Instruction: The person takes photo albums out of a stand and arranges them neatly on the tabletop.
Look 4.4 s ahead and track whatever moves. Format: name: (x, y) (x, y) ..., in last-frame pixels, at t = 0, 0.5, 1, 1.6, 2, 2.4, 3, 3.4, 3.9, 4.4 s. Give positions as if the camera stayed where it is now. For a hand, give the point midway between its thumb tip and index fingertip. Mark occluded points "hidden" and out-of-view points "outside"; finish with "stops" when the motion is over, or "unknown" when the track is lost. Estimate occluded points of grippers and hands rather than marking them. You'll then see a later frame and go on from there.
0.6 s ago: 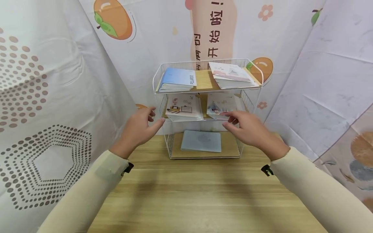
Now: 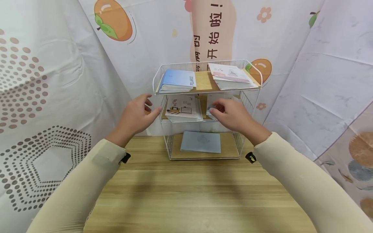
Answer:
blue Polaroid photo album: (178, 79) (178, 79) (178, 79) (177, 79) (178, 79) (176, 81) (176, 84) (175, 84) (176, 85) (176, 89)
left hand: (154, 101) (158, 91) (158, 86) (159, 84) (158, 85) (156, 88) (153, 92) (155, 91) (157, 92) (156, 98)
right hand: (210, 108) (201, 96) (196, 86) (191, 84) (190, 85) (189, 87) (190, 90) (189, 88) (185, 92) (184, 100)

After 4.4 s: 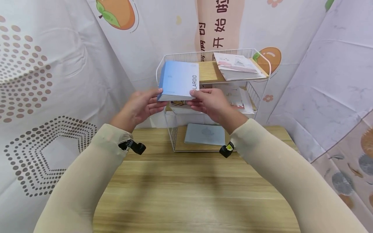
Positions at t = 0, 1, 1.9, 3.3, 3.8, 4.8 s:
blue Polaroid photo album: (180, 80) (175, 92) (166, 118) (159, 153) (156, 162) (157, 172)
left hand: (160, 90) (155, 108) (146, 134) (141, 168) (139, 176) (139, 185)
right hand: (189, 92) (184, 110) (177, 136) (166, 168) (163, 177) (163, 187)

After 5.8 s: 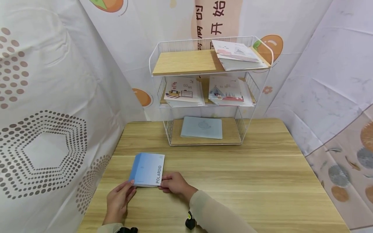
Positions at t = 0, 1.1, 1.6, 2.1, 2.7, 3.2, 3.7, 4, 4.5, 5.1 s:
left hand: (128, 183) (123, 186) (122, 186) (121, 186) (120, 186) (118, 186) (125, 171) (128, 163) (135, 153) (146, 142)
right hand: (158, 184) (151, 184) (151, 183) (150, 185) (150, 183) (151, 185) (163, 169) (165, 164) (168, 155) (176, 146)

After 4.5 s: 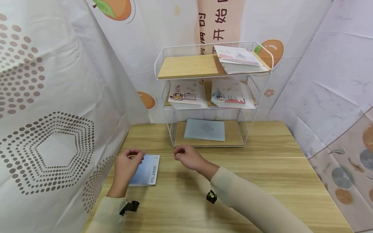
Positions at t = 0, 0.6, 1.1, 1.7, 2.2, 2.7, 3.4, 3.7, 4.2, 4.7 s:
left hand: (140, 153) (151, 142) (162, 132) (169, 122) (176, 117) (179, 111) (189, 100) (195, 95) (203, 88) (212, 84)
right hand: (172, 156) (179, 147) (187, 139) (195, 132) (202, 124) (211, 118) (222, 104) (226, 98) (236, 86) (245, 80)

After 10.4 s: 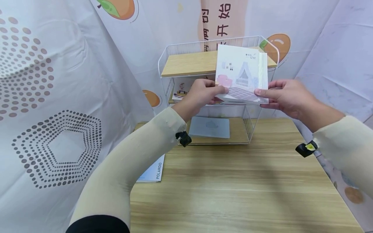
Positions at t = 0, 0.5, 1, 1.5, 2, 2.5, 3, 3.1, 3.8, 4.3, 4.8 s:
white photo album with pink armchair and window illustration: (241, 74) (235, 78) (228, 84) (221, 90) (216, 95) (212, 105) (209, 112) (208, 115) (198, 135) (193, 148) (188, 155)
left hand: (225, 88) (218, 93) (211, 100) (204, 106) (198, 112) (194, 121) (192, 129) (191, 131) (182, 150) (178, 162) (174, 168)
right hand: (257, 90) (251, 97) (244, 103) (237, 108) (231, 114) (227, 122) (224, 130) (222, 131) (211, 149) (205, 161) (199, 168)

